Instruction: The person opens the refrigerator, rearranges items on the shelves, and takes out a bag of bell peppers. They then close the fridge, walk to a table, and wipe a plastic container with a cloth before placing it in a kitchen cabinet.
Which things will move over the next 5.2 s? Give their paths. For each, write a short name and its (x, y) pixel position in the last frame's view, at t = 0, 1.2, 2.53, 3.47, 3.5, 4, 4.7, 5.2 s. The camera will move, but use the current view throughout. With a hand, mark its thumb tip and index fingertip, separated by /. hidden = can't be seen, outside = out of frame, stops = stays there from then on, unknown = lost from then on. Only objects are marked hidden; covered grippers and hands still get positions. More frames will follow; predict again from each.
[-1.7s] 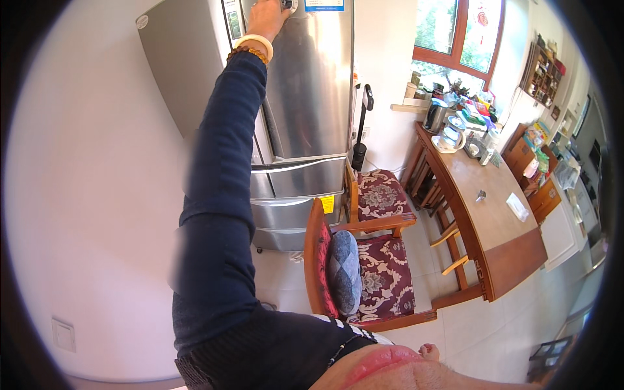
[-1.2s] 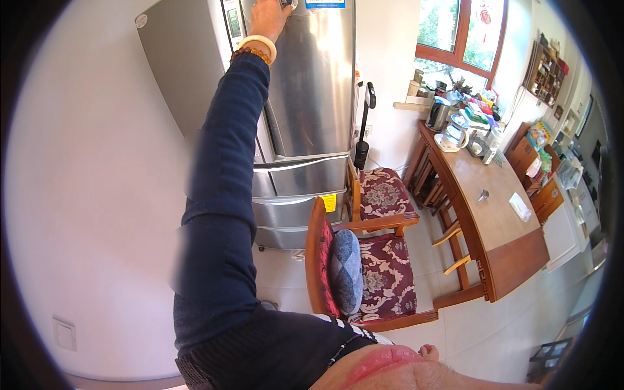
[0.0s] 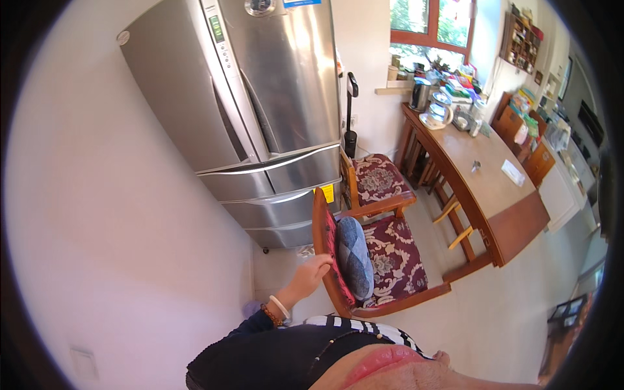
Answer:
small clear bag of round white paper filters: hidden (514, 173) (514, 173) (511, 176) (513, 176) (540, 188) (547, 204) (550, 204)
left hand: (329, 267)/(330, 261) (516, 312)/(526, 301) (536, 203)/(533, 202) (512, 173)/(504, 168) (513, 172)/(505, 169) (538, 188)/(534, 187) (549, 198)/(548, 198) (550, 202)/(549, 203)
right hand: (430, 355)/(433, 355) outside (543, 326)/(541, 327) (556, 244)/(555, 244) (556, 236)/(555, 236) (547, 182)/(542, 186) (555, 198)/(554, 198) (557, 206)/(556, 206)

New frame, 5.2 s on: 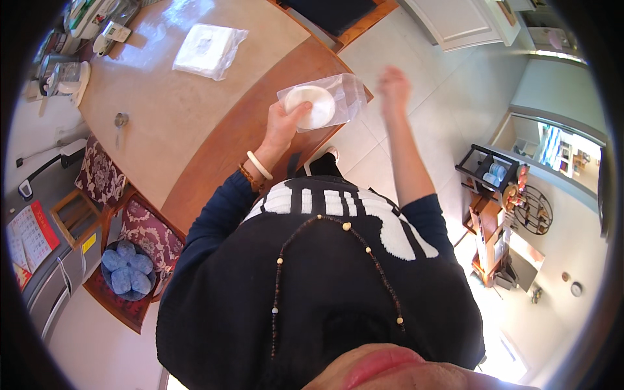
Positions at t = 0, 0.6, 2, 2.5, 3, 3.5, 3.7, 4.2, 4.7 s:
small clear bag of round white paper filters: (318, 103) (319, 93) (299, 178) (309, 155) (310, 173) (348, 196) (354, 195) (336, 161) (315, 138)
green and blue striped cloth: outside outside outside outside outside (159, 115) (259, 133) (259, 124) (275, 104)
left hand: (308, 106)/(310, 99) (306, 96)/(308, 87) (309, 181)/(301, 192) (321, 156)/(314, 167) (325, 177)/(317, 185) (358, 199)/(351, 203) (368, 197)/(362, 202) (348, 165)/(341, 169) (321, 144)/(314, 149)
right hand: (383, 74)/(383, 69) (435, 117)/(429, 118) outside outside outside (112, 87)/(96, 91) (290, 109)/(284, 110) (275, 121)/(265, 123) (259, 106)/(266, 119)

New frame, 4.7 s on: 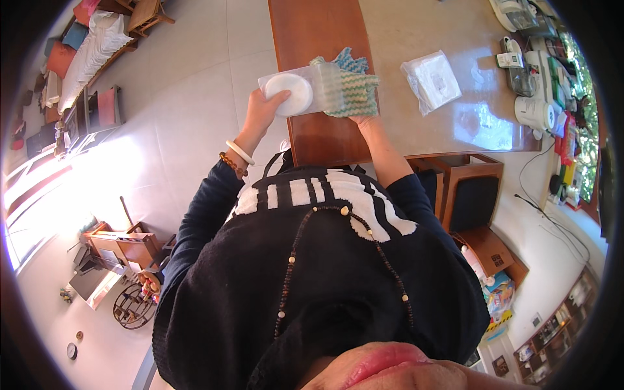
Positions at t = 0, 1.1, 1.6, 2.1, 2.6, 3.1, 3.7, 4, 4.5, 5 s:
small clear bag of round white paper filters: (296, 93) (299, 103) (293, 111) (288, 113) (291, 120) (265, 102) (286, 104) (293, 104) (282, 83) (282, 93)
green and blue striped cloth: (348, 86) (332, 90) (312, 83) (342, 84) (324, 113) (349, 103) (319, 96) (335, 93) (312, 102) (328, 86)
left hand: (288, 93)/(286, 87) (291, 105)/(288, 100) (285, 107)/(282, 99) (275, 110)/(277, 100) (284, 113)/(287, 105) (254, 101)/(255, 95) (282, 104)/(281, 98) (285, 103)/(284, 98) (276, 91)/(271, 84) (278, 101)/(275, 93)
right hand: (357, 74)/(341, 70) (329, 70)/(323, 73) (304, 93)/(304, 102) (332, 76)/(333, 62) (311, 122)/(299, 109) (349, 98)/(331, 85) (310, 87)/(306, 84) (339, 77)/(331, 74) (313, 86)/(300, 81) (330, 71)/(326, 68)

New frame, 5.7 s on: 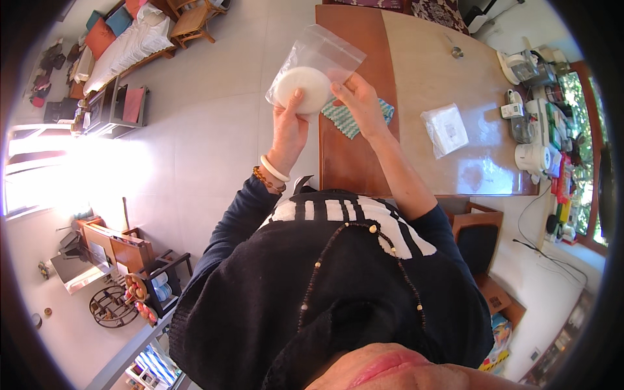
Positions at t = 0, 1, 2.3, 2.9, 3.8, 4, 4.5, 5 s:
small clear bag of round white paper filters: (310, 76) (277, 117) (334, 104) (326, 112) (333, 125) (334, 126) (334, 127) (328, 126)
green and blue striped cloth: (355, 115) (361, 107) (367, 135) (394, 126) (357, 129) (358, 127) (361, 124) (359, 131)
left hand: (298, 92)/(298, 79) (270, 125)/(268, 119) (327, 109)/(323, 102) (318, 114)/(317, 107) (332, 127)/(326, 120) (332, 128)/(326, 121) (332, 131)/(328, 127) (327, 125)/(325, 119)
right hand: (333, 83)/(328, 79) (390, 98)/(388, 98) (374, 127)/(372, 122) (400, 118)/(397, 112) (353, 128)/(348, 119) (354, 123)/(352, 113) (356, 120)/(354, 115) (353, 128)/(353, 116)

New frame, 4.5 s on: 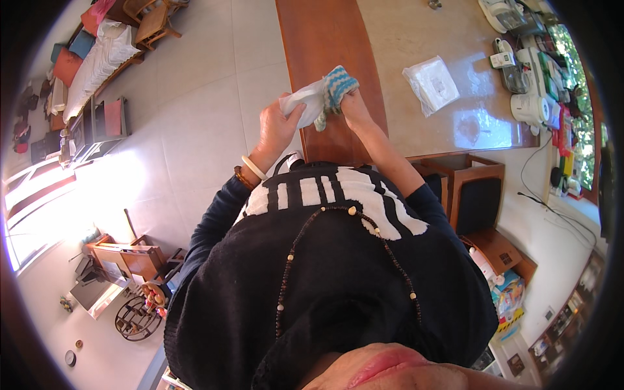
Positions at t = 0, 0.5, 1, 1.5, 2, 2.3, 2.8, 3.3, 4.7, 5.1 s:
small clear bag of round white paper filters: (305, 101) (299, 101) (295, 101) (290, 103) (293, 106) (279, 99) (250, 94) (265, 65) (332, 125) (336, 126)
green and blue striped cloth: (335, 93) (334, 100) (337, 107) (346, 97) (346, 102) (342, 100) (346, 85) (341, 79) stops
left hand: (303, 106)/(299, 102) (297, 101)/(295, 94) (291, 98)/(290, 91) (284, 104)/(283, 95) (284, 106)/(284, 98) (272, 101)/(272, 96) (244, 101)/(245, 92) (256, 83)/(263, 67) (315, 105)/(325, 92) (318, 125)/(330, 125)
right hand: (329, 89)/(325, 84) (327, 98)/(326, 85) (341, 97)/(337, 96) (361, 83)/(352, 80) (353, 80)/(348, 78) (344, 91)/(335, 87) (346, 74)/(342, 67) (293, 72)/(286, 55) (357, 107)/(345, 95) (349, 135)/(349, 122)

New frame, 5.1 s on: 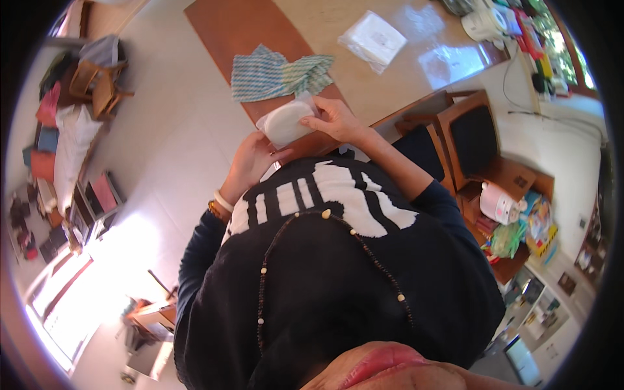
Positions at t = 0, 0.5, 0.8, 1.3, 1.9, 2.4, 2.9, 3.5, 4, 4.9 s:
small clear bag of round white paper filters: (288, 123) (340, 124) (370, 111) (376, 107) (376, 83) hidden hidden hidden hidden hidden
large clear bag of square white sheets: (372, 41) (372, 41) (372, 41) (378, 44) (372, 63) (371, 68) (366, 80) (372, 77) (320, 97) (295, 100)
left hand: (268, 130)/(281, 124) (333, 115)/(337, 109) (346, 60)/(353, 51) (375, 55)/(374, 53) (381, 92)/(380, 88) (375, 102)/(375, 97) (348, 120)/(356, 113) (349, 85)/(356, 80) (285, 70)/(300, 73) (259, 85)/(261, 85)
right hand: (302, 125)/(299, 113) (351, 121)/(341, 117) (377, 111)/(371, 107) (388, 111)/(382, 105) (380, 89)/(379, 84) (371, 88)/(368, 89) (411, 113)/(411, 112) (410, 85)/(407, 83) (368, 95)/(352, 59) (306, 73)/(303, 69)

